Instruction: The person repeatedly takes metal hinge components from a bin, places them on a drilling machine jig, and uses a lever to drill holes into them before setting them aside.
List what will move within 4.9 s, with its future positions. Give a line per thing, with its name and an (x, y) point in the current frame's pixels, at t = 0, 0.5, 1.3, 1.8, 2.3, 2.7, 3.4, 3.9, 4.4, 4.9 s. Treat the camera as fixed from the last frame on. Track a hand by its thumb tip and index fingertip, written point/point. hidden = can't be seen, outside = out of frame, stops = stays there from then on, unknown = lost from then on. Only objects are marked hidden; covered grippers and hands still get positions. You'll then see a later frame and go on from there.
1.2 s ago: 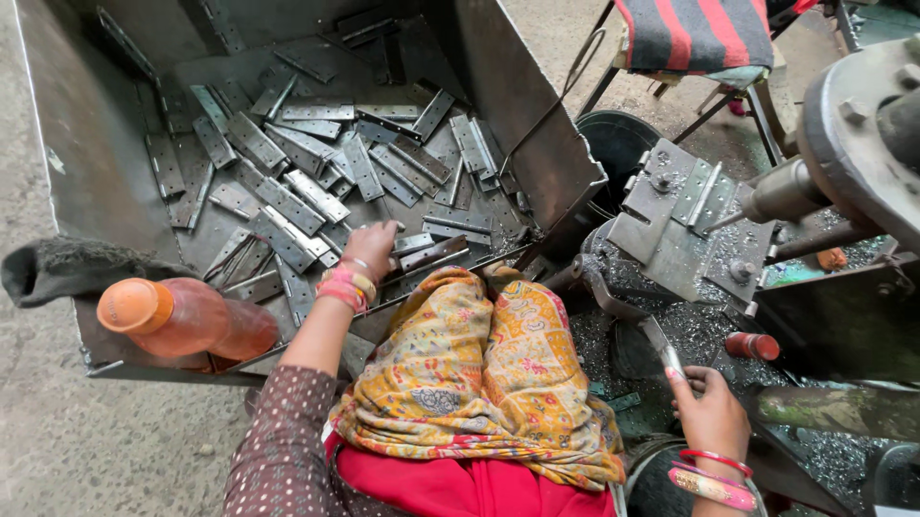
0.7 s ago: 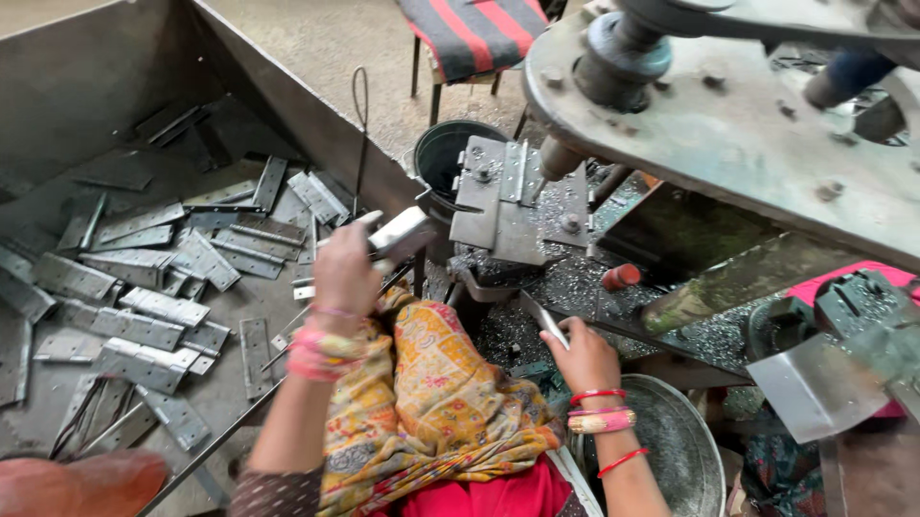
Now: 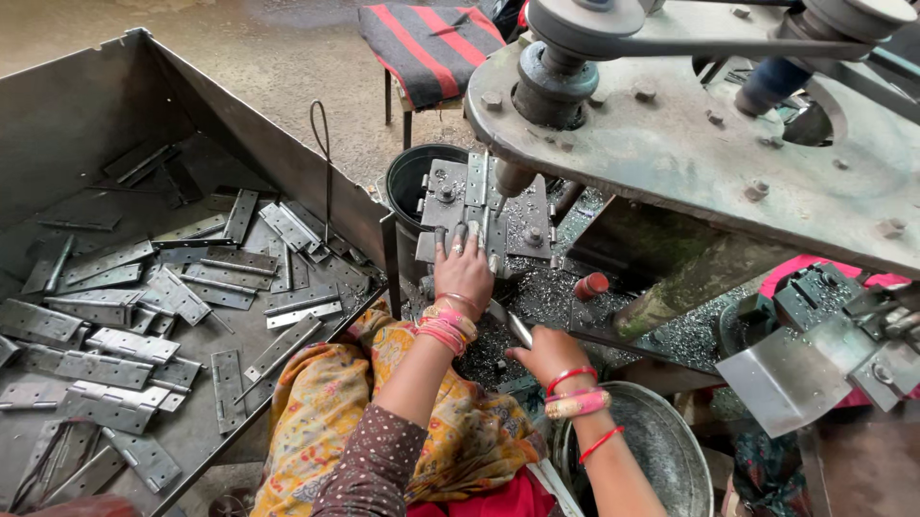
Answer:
steel hinge: (482, 240) (481, 228) (483, 198) (482, 191) (483, 214) (499, 272) (464, 251) (482, 236) (482, 212) (482, 199)
bent metal lever handle: (510, 323) (515, 319) (508, 336) (511, 321) (504, 315) (516, 323) (512, 319) (511, 345) (512, 320) (514, 318)
left hand: (484, 263)/(478, 253) (481, 265)/(473, 247) (486, 241)/(482, 232) (479, 228)/(477, 224) (481, 264)/(477, 254) (488, 285)/(489, 277) (486, 285)/(459, 255) (481, 260)/(478, 251) (484, 240)/(477, 225) (482, 243)/(479, 234)
right hand: (511, 357)/(536, 351) (515, 352)/(543, 346) (511, 373)/(537, 368) (512, 356)/(541, 355) (516, 318)/(543, 311) (530, 297)/(560, 284) (527, 304)/(550, 297) (510, 374)/(535, 351) (514, 356)/(539, 348) (513, 350)/(541, 348)

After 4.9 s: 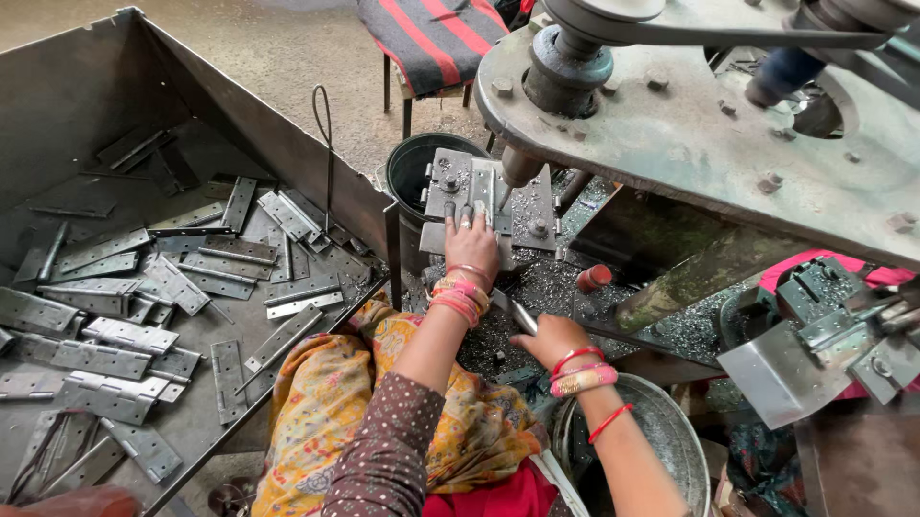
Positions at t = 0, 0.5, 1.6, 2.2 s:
steel hinge: (487, 192) (488, 189) (492, 174) (492, 174)
left hand: (486, 237)/(482, 228) (485, 239)/(479, 227) (235, 365)/(236, 362) (228, 365)/(222, 356)
right hand: (514, 346)/(542, 344) (516, 347)/(545, 343) (542, 318)/(560, 315) (536, 316)/(553, 316)

